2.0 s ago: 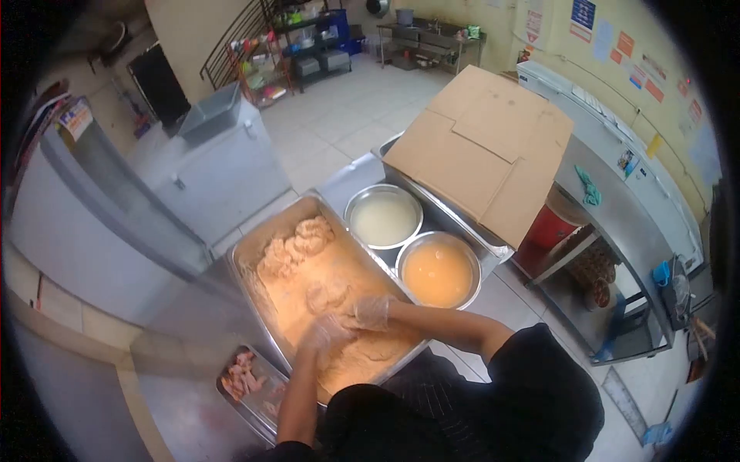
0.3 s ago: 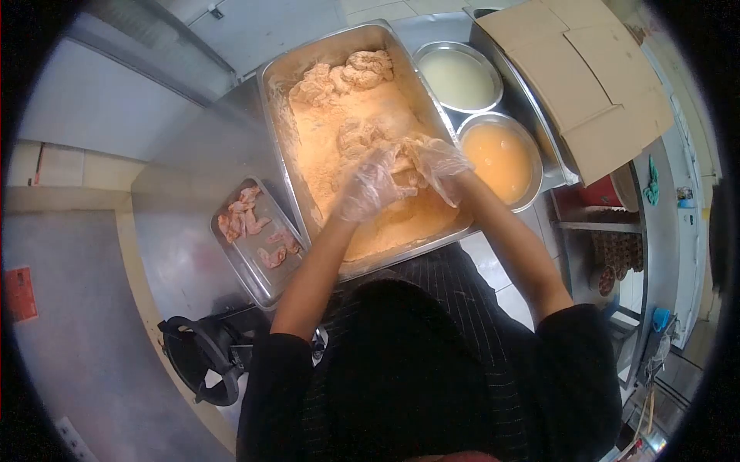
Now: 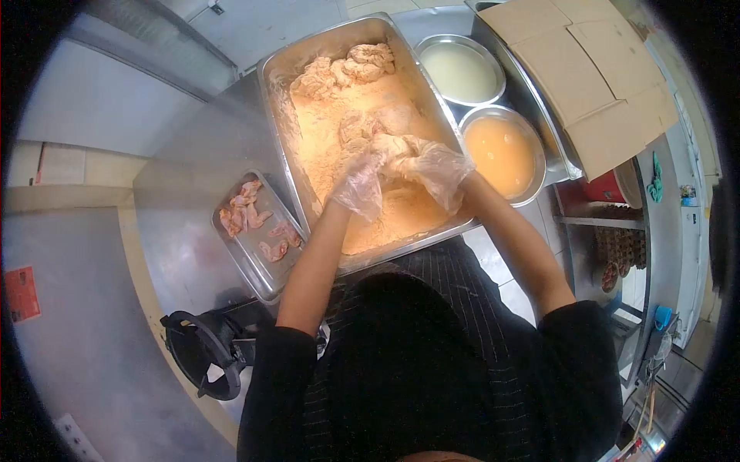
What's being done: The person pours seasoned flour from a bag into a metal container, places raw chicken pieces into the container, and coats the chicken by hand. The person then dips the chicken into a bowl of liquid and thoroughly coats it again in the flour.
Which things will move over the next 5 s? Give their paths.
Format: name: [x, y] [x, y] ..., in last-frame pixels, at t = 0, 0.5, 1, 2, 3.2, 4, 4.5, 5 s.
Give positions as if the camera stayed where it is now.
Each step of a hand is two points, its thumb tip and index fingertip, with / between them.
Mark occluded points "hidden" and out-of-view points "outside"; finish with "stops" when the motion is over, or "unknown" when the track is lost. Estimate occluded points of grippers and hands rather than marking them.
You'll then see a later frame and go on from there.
floured chicken piece: [394, 155] [395, 170] [392, 171] [385, 145] [407, 169] [384, 147] [378, 148] [389, 121]
floured chicken piece: [356, 131] [356, 131] [356, 131] [353, 149] [348, 152] [347, 156] [349, 148] [342, 137]
left hand: [380, 154]/[386, 143] [392, 178]/[393, 157] [393, 185]/[392, 164] [347, 158]/[333, 147] [341, 128]/[332, 125] [352, 128]/[338, 122] [350, 129]/[340, 126] [339, 134]/[335, 132]
right hand: [401, 151]/[399, 145] [418, 178]/[408, 174] [407, 185]/[399, 176] [394, 137]/[393, 129] [408, 144]/[410, 141] [383, 121]/[388, 115] [384, 129]/[385, 128] [396, 122]/[394, 112]

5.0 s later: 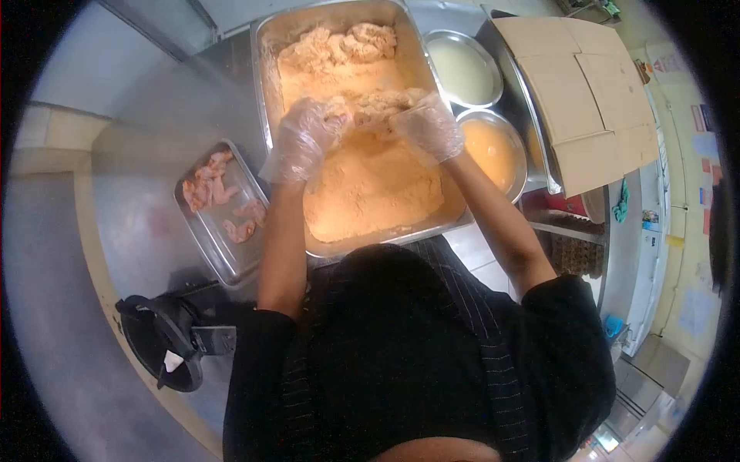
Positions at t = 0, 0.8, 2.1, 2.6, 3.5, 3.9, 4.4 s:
floured chicken piece: [391, 109] [366, 145] [374, 157] [412, 101] [478, 152] [495, 144] [513, 154]
floured chicken piece: [338, 117] [337, 141] [336, 152] [336, 151] [337, 152] [338, 154] [342, 148]
left hand: [336, 112]/[330, 110] [332, 119]/[331, 121] [338, 121]/[323, 117] [339, 119]/[326, 117] [340, 120]/[326, 116] [338, 120]/[323, 117] [327, 130]/[335, 115]
right hand: [399, 110]/[397, 100] [375, 131]/[382, 130] [370, 132]/[367, 130] [413, 77]/[417, 83] [475, 150]/[474, 147] [512, 136]/[512, 135] [536, 141]/[534, 135]

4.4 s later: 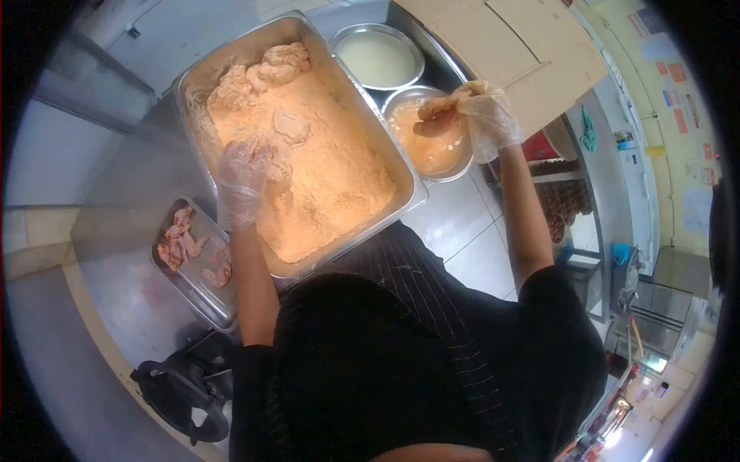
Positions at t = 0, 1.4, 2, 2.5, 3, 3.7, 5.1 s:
floured chicken piece: [437, 117] [320, 167] stops
floured chicken piece: [277, 171] [255, 167] [400, 87] [420, 126] [412, 128] [441, 113] [280, 209]
floured chicken piece: [290, 126] [287, 108] [447, 85] [450, 131] [443, 133] [474, 110] [291, 173]
left hand: [259, 158]/[262, 142] [223, 158]/[221, 149] [393, 59]/[392, 49] [423, 104]/[421, 105] [412, 126]/[415, 119] [450, 95]/[439, 93] [269, 140]/[264, 144]
right hand: [463, 96]/[460, 92] [278, 108]/[290, 106] [448, 70]/[449, 80] [449, 125]/[452, 130] [441, 123]/[445, 128] [470, 100]/[467, 103] [322, 115]/[327, 111]

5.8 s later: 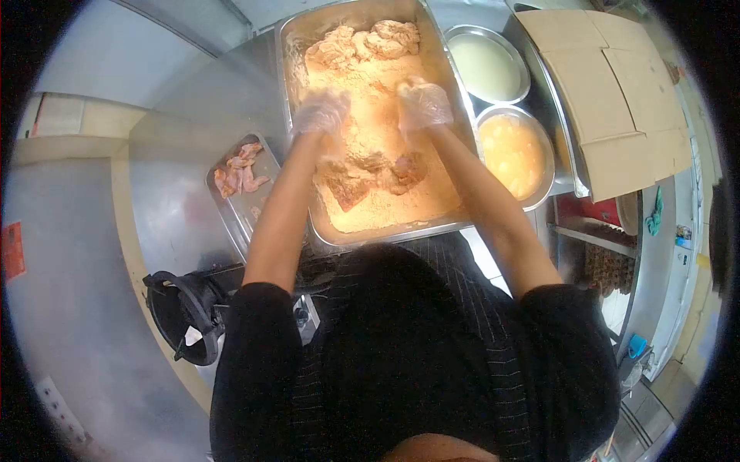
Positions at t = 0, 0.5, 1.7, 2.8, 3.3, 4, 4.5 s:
left hand: [337, 127]/[331, 106] [354, 104]/[347, 101] [380, 188]/[347, 169] [353, 129]/[351, 117] [360, 157]/[350, 149] [356, 173]/[346, 166] [382, 188]/[369, 171]
right hand: [411, 109]/[408, 97] [364, 102]/[369, 100] [418, 158]/[425, 156] [381, 104]/[384, 101] [382, 139]/[383, 136] [378, 148]/[384, 151] [393, 152]/[397, 152]

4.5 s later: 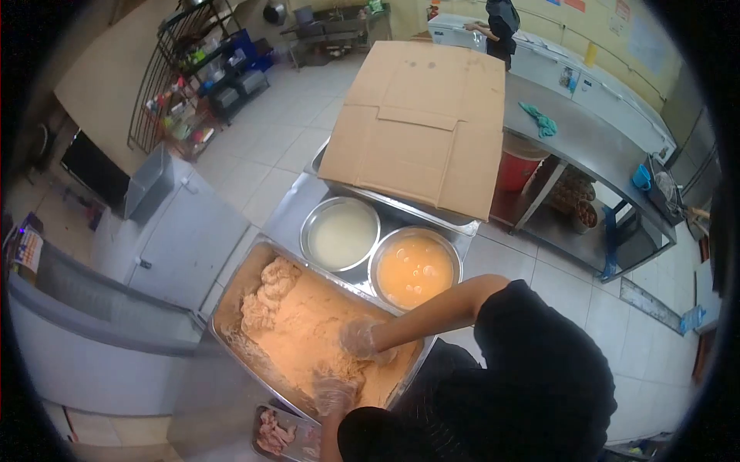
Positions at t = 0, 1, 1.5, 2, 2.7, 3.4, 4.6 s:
left hand: [360, 380]/[344, 375] [342, 359]/[336, 360] [290, 337]/[287, 335] [340, 370]/[327, 366] [341, 357]/[327, 357] [338, 366]/[331, 369] [322, 360]/[311, 352]
right hand: [349, 348]/[352, 345] [348, 343]/[336, 330] [285, 316]/[292, 306] [357, 351]/[352, 342] [340, 348]/[337, 341] [348, 345]/[350, 342] [345, 353]/[333, 344]

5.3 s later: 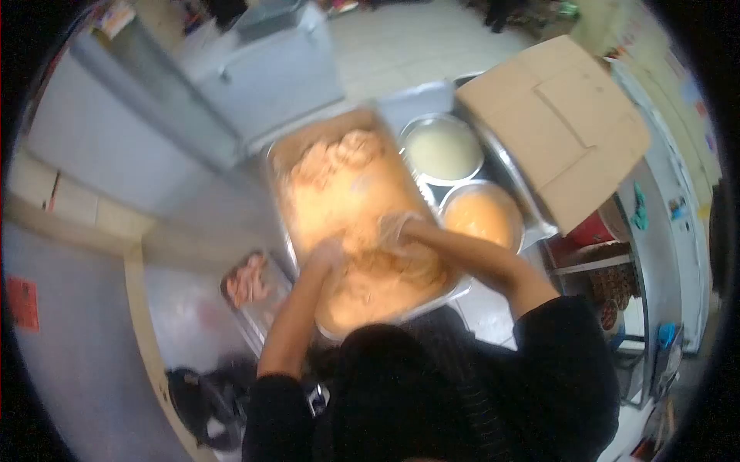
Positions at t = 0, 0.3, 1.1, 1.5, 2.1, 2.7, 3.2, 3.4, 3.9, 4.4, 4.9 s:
floured chicken piece: [421, 269] [421, 269] [421, 269] [421, 269] [421, 269] [390, 273] [377, 275] [376, 259] [376, 255] [372, 270] [367, 262]
floured chicken piece: [364, 239] [367, 237] [376, 231] [381, 227] [361, 164] [348, 176] stops
left hand: [352, 251]/[341, 242] [353, 256]/[345, 249] [348, 245]/[345, 234] [335, 258]/[333, 249] [330, 260]/[330, 251] [370, 276]/[362, 268] [365, 270]/[358, 256] [357, 268]/[352, 271] [358, 268]/[354, 258] [354, 261]/[351, 256] [349, 259]/[344, 253]
right hand: [385, 243]/[386, 237] [378, 240]/[377, 234] [368, 240]/[372, 236] [380, 226]/[390, 223] [368, 191]/[376, 189] [391, 267]/[394, 263] [381, 273]/[384, 261] [401, 262]/[405, 255] [395, 251]/[399, 249] [377, 260]/[378, 251] [371, 256]/[371, 237]

